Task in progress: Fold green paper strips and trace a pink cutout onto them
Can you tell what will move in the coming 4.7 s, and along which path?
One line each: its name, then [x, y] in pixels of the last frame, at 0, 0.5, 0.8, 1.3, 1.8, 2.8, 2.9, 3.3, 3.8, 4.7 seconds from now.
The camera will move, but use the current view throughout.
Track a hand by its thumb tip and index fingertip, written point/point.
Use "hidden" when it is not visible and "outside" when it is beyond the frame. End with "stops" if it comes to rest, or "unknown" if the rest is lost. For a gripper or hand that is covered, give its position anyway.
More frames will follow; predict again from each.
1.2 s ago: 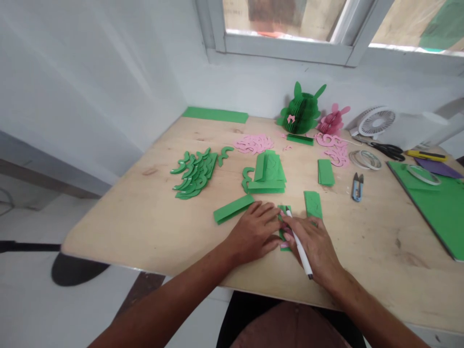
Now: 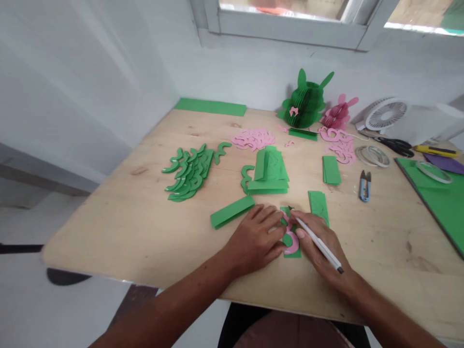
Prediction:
white marker pen: [318, 242] [317, 241] [317, 241] [318, 241] [318, 242] [308, 250] [311, 250] [314, 248] [315, 246] [315, 243]

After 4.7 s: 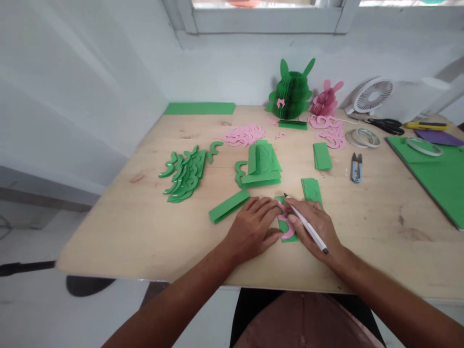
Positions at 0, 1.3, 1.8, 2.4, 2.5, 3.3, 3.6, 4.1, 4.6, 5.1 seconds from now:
left hand: [283, 232]/[284, 213] [283, 233]/[280, 221] stops

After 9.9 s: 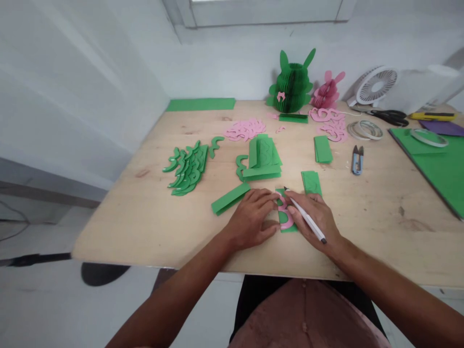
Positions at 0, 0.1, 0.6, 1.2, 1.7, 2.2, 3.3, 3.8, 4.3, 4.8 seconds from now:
left hand: [277, 225]/[281, 213] [277, 225]/[281, 213] [278, 226]/[281, 212] [276, 226]/[281, 214] [277, 226]/[281, 214] [271, 216]/[279, 213] [272, 217]/[280, 213] stops

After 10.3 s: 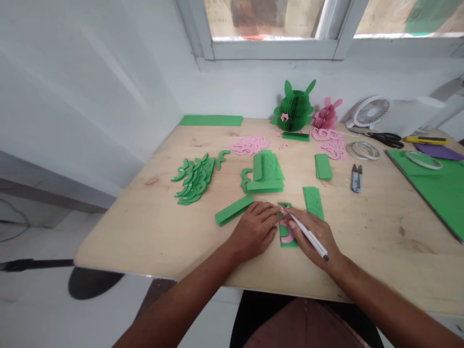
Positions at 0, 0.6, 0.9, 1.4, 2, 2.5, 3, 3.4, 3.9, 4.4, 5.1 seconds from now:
left hand: [275, 228]/[284, 222] [281, 233]/[285, 222] [281, 235]/[285, 220] [280, 232]/[285, 221] [282, 236]/[286, 221] [282, 237]/[286, 220] [281, 237]/[285, 224] [281, 237]/[286, 223] [279, 229]/[283, 223] [288, 277]/[294, 266] [298, 279]/[297, 256]

